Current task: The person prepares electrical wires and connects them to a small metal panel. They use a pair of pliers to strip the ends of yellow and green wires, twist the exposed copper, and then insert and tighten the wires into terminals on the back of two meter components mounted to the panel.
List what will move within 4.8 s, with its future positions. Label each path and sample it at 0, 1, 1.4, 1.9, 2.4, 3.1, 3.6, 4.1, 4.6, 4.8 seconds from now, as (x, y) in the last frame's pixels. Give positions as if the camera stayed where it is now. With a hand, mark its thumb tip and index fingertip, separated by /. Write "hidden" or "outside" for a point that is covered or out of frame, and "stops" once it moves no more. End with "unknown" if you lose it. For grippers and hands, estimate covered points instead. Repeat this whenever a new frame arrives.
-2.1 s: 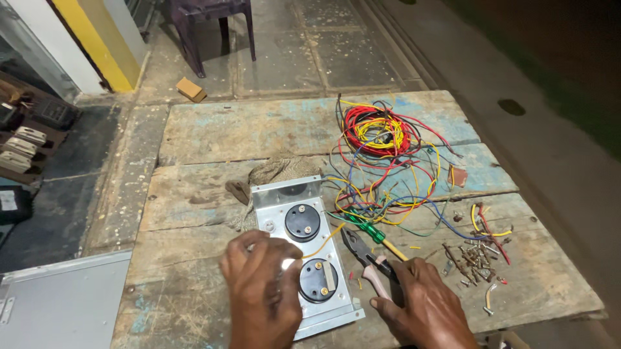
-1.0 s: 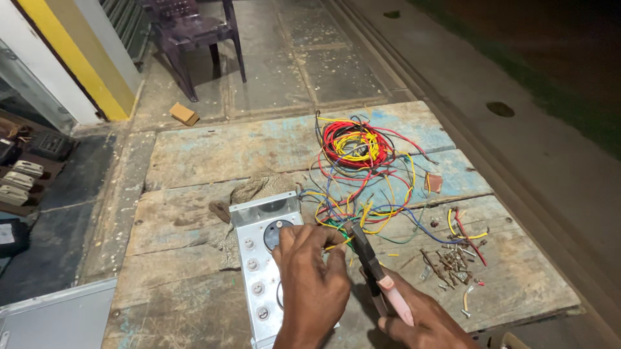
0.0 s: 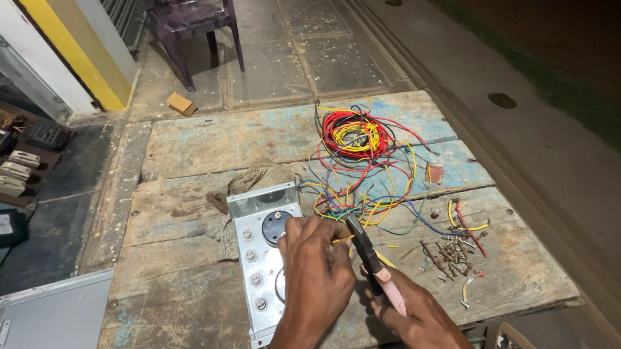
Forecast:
pink-handled pliers: (376, 265) (375, 265) (378, 260) (383, 259) (355, 253) (293, 233) (284, 231) (283, 231) (273, 229) (270, 225)
short yellow wire piece: (340, 240) (340, 240) (341, 237) (340, 236) (295, 242) (257, 240) (252, 238) (252, 238) (247, 239) (247, 239)
left hand: (343, 247)/(345, 238) (340, 247)/(344, 240) (334, 245)/(338, 237) (323, 241)/(324, 238) (266, 253)/(267, 250) (243, 288)/(248, 290) (249, 291)/(253, 296) stops
right hand: (382, 308)/(368, 268) (379, 311)/(369, 268) (374, 299)/(379, 282) (374, 296)/(377, 283) (353, 291)/(358, 267) (302, 262)/(312, 237) (295, 259)/(307, 236) (296, 260)/(305, 236) (291, 253)/(300, 234) (285, 249)/(301, 233)

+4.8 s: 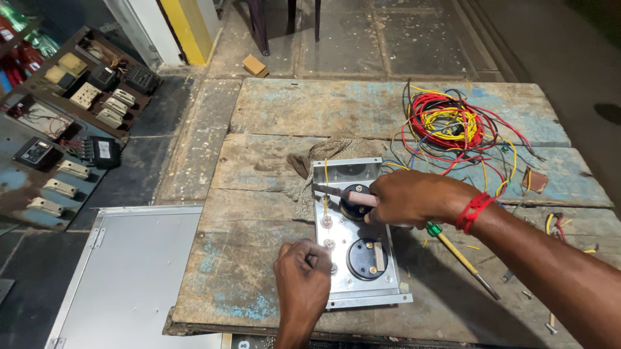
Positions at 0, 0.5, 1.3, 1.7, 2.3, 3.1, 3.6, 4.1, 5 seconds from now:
pink-handled pliers: (353, 197) (352, 197) (351, 197) (369, 203) (420, 236) (440, 251) (478, 261) (506, 255) (477, 234)
short yellow wire piece: (325, 206) (325, 205) (323, 205) (334, 198) (393, 210) (426, 220) (468, 221) (467, 212) (470, 239)
left hand: (324, 255)/(325, 261) (322, 257)/(325, 262) (322, 259)/(324, 265) (318, 239)/(302, 216) (384, 215)/(387, 211) (420, 227)/(424, 222) (454, 227)/(461, 224) (465, 210)/(468, 210) (468, 234)/(467, 238)
right hand: (366, 223)/(381, 211) (364, 223)/(378, 210) (364, 224)/(378, 213) (381, 235)/(393, 217) (426, 272)/(423, 240) (442, 290)/(445, 269) (466, 287)/(461, 280) (506, 283)/(520, 255) (491, 244)/(488, 235)

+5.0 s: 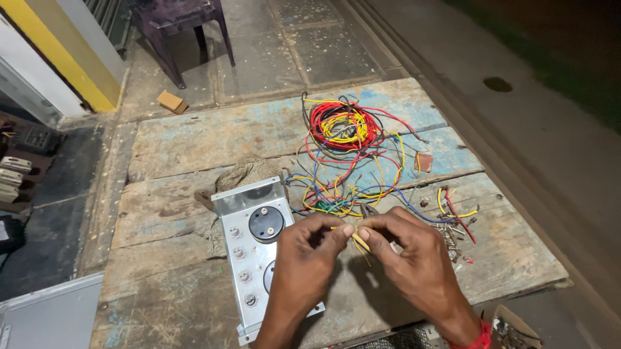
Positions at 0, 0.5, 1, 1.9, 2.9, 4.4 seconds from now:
short yellow wire piece: (351, 234) (346, 237) (338, 246) (332, 248) (325, 248) (321, 248)
left hand: (348, 230)/(350, 234) (342, 242)/(343, 244) (338, 250)/(339, 249) (329, 248)/(323, 257) (327, 250)/(318, 259) (314, 249)/(307, 257)
right hand: (366, 234)/(364, 226) (366, 239)/(368, 235) (358, 247)/(359, 242) (350, 246)/(356, 246) (349, 247)/(359, 253) (350, 241)/(360, 252)

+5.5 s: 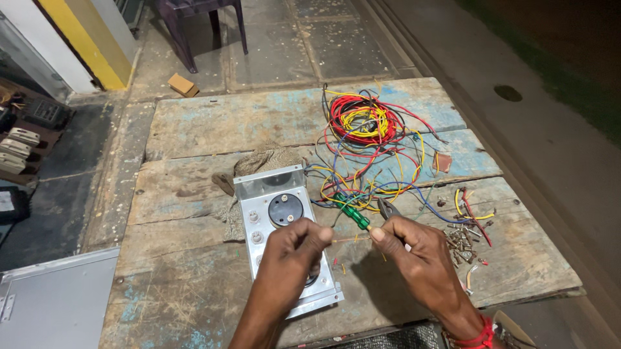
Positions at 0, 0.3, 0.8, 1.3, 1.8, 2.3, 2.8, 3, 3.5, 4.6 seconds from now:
left hand: (328, 236)/(325, 249) (331, 243)/(323, 250) (332, 243)/(323, 250) (334, 244)/(325, 250) (328, 245)/(321, 251) (331, 247)/(323, 252) (323, 239)/(328, 265) (326, 246)/(327, 262) (326, 248)/(323, 254) (326, 255)/(331, 251)
right hand: (376, 234)/(387, 249) (376, 233)/(388, 250) (374, 231)/(385, 251) (375, 227)/(382, 254) (390, 240)/(384, 215) (382, 241)/(384, 242) (382, 235)/(384, 243) (385, 233)/(386, 242) (390, 225)/(393, 247) (376, 241)/(383, 250)

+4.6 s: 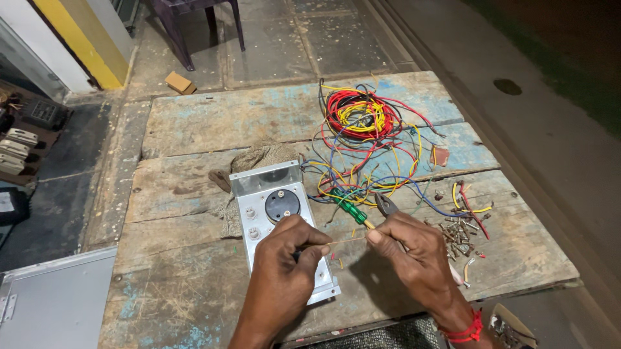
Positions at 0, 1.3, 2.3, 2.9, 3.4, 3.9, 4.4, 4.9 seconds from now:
left hand: (321, 249)/(326, 244) (325, 249)/(321, 250) (327, 242)/(320, 254) (330, 240)/(322, 259) (329, 242)/(325, 254) (332, 250)/(324, 253) (333, 254)/(324, 261) (329, 248)/(324, 259)
right hand: (371, 234)/(379, 243) (359, 245)/(363, 241) (358, 247)/(356, 238) (363, 245)/(367, 245) (363, 245)/(368, 245) (364, 245)/(370, 252) stops

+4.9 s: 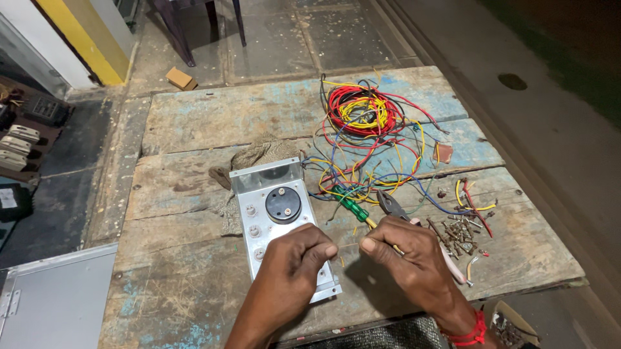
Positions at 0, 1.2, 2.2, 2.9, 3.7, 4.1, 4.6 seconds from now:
left hand: (332, 248)/(327, 259) (332, 249)/(327, 258) (329, 248)/(323, 260) (328, 249)/(316, 255) (318, 248)/(315, 263) (321, 250)/(316, 257) (317, 251)/(314, 257)
right hand: (367, 244)/(374, 251) (371, 237)/(374, 254) (373, 236)/(376, 254) (370, 233)/(373, 255) (370, 231)/(375, 253) stops

